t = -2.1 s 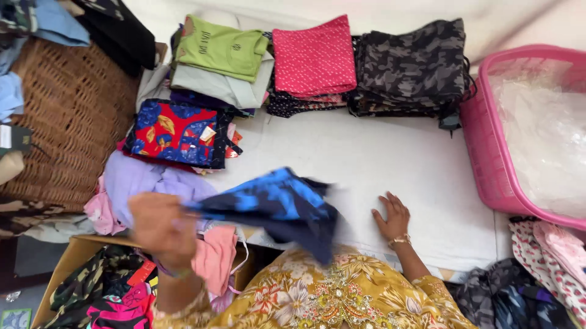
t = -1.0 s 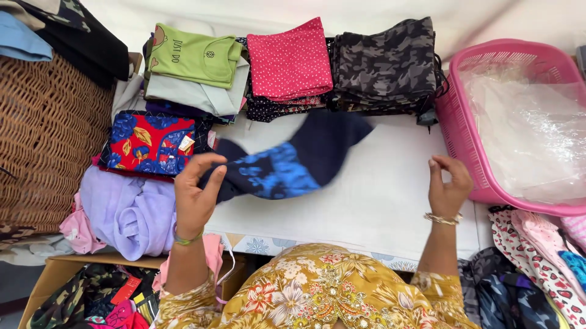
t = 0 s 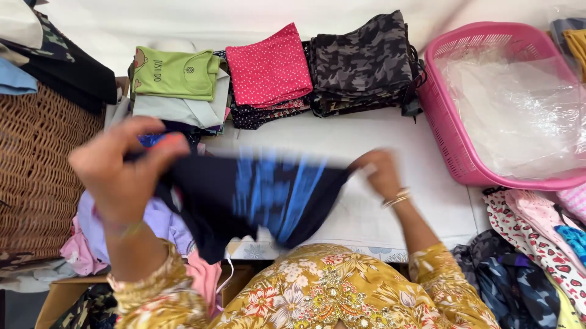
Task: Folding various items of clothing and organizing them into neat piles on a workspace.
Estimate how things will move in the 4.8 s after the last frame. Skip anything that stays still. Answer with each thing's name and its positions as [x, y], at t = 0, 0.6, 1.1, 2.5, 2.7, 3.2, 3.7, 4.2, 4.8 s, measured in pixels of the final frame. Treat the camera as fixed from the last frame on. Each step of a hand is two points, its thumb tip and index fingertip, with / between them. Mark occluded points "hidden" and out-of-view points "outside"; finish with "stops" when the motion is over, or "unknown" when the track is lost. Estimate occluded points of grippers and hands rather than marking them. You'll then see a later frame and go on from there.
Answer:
navy T-shirt with blue print: [252, 192] [328, 163] [334, 176] [300, 113] [305, 141] [305, 177] [307, 162] stops
left hand: [167, 157]/[146, 147] [266, 203]/[262, 192] [281, 184]/[277, 179] [156, 108]/[150, 99] [186, 176]/[190, 161] [219, 237]/[223, 226] [218, 162]/[218, 173] [210, 180]/[212, 184] [201, 182]/[203, 177]
right hand: [363, 181]/[352, 176] [384, 221]/[386, 209] [333, 197]/[330, 186] [486, 115]/[475, 100] [456, 160]/[443, 145] [413, 217]/[403, 208] [404, 165]/[400, 168] [401, 172]/[406, 166] [393, 186]/[393, 179]

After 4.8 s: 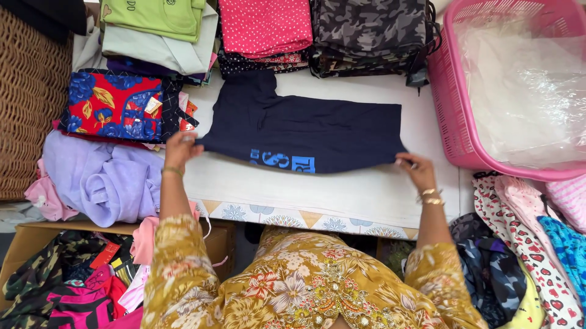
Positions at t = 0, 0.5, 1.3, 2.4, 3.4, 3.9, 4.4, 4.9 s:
navy T-shirt with blue print: [307, 131] [323, 41] [310, 134] [312, 135] [318, 136] [310, 145] [315, 151] [311, 152]
left hand: [192, 138]/[195, 132] [161, 3]/[165, 4] [208, 156]/[205, 152] [287, 163]/[283, 142] [240, 69]/[236, 63] [218, 138]/[217, 127] [226, 111]/[221, 100] [238, 110]/[232, 98]
right hand: [396, 162]/[398, 154] [491, 58]/[496, 49] [406, 176]/[413, 173] [322, 172]/[326, 150] [398, 108]/[397, 102] [402, 149]/[402, 146] [410, 134]/[418, 139] [391, 134]/[409, 125]

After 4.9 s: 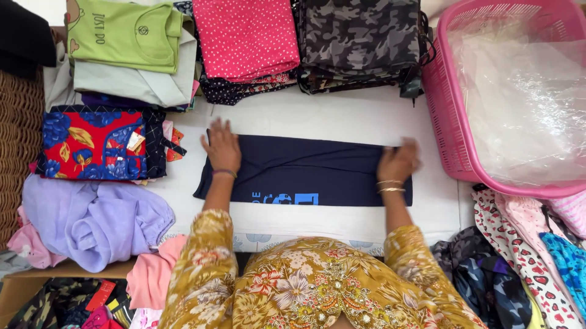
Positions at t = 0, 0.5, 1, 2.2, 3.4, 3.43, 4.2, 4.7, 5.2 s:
navy T-shirt with blue print: [307, 171] [303, 170] [287, 168] [271, 171] [284, 163] [283, 163] [263, 170] [262, 168] [300, 166]
left hand: [233, 135]/[228, 125] [250, 147]/[236, 131] [297, 156]/[300, 152] [306, 181]/[303, 163] [323, 168]/[315, 148] [324, 169]/[316, 150] [236, 169]/[241, 161] [269, 202]/[267, 170] [269, 157]/[282, 158]
right hand: [383, 148]/[399, 139] [379, 157]/[402, 148] [358, 158]/[367, 149] [325, 161]/[333, 143] [344, 171]/[350, 161] [345, 170]/[350, 159] [298, 164]/[298, 148] [291, 179]/[288, 172] [322, 166]/[319, 158]

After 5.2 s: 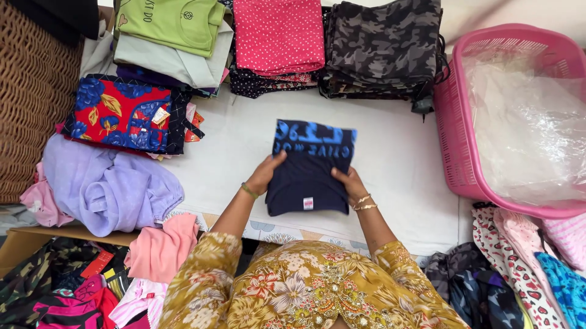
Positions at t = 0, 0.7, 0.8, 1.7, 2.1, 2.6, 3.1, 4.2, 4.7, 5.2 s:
navy T-shirt with blue print: [310, 167] [308, 159] [307, 161] [304, 169] [304, 169] [308, 161] [245, 151] [130, 111] stops
left hand: [282, 153]/[294, 156] [283, 189]/[273, 187] [280, 195]/[269, 179] [304, 167]/[291, 137] [288, 175]/[269, 153] [290, 169]/[288, 166] [238, 148]/[228, 126] [80, 282]/[49, 296] unknown
right hand: [332, 170]/[330, 162] [335, 187]/[335, 195] [331, 197]/[336, 203] [307, 160]/[324, 134] [318, 183]/[330, 159] [320, 228]/[324, 204] [360, 213]/[366, 198] [357, 213]/[363, 198] [355, 211]/[361, 196] [352, 209]/[359, 195]

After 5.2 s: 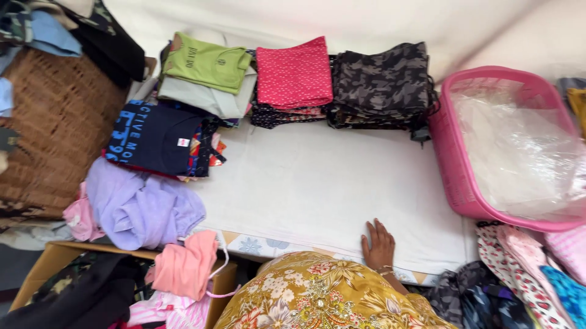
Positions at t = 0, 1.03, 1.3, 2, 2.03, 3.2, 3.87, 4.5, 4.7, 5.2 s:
black long-sleeved top: [87, 294] [360, 214] [360, 194] [340, 137] [339, 143] [430, 175] [312, 165] [301, 157] [300, 159] [309, 188]
left hand: [41, 295]/[36, 295] [401, 155]/[393, 146] [343, 159]/[347, 123] [319, 181]/[330, 169] [326, 196]/[338, 185] [286, 101]/[279, 89] [306, 218]/[294, 201] [317, 254]/[321, 235] [303, 246]/[300, 245] [259, 217]/[252, 215]
right hand: [365, 237]/[371, 222] [370, 220]/[376, 203] [415, 237]/[407, 219] [491, 151]/[489, 141] [494, 156]/[492, 146] outside [313, 231]/[310, 230] [318, 194]/[320, 184] [331, 187]/[330, 183] [363, 214]/[369, 204]

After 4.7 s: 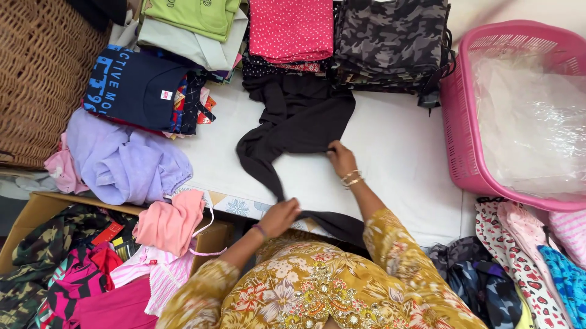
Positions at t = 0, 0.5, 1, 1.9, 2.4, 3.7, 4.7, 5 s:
black long-sleeved top: [300, 122] [308, 152] [309, 152] [303, 159] [306, 152] [307, 160] [314, 134] [310, 132]
left hand: [298, 211]/[295, 210] [254, 180]/[247, 178] [266, 132]/[265, 131] [256, 88]/[253, 77] [247, 145]/[233, 134] [284, 249]/[271, 235] [258, 137]/[247, 128] [249, 152]/[244, 150]
right hand: [330, 152]/[331, 148] [361, 182]/[369, 172] [356, 185]/[363, 175] [368, 115]/[373, 115] [356, 171]/[374, 159] [357, 237]/[351, 227] [362, 168]/[369, 161] [362, 170]/[366, 165]

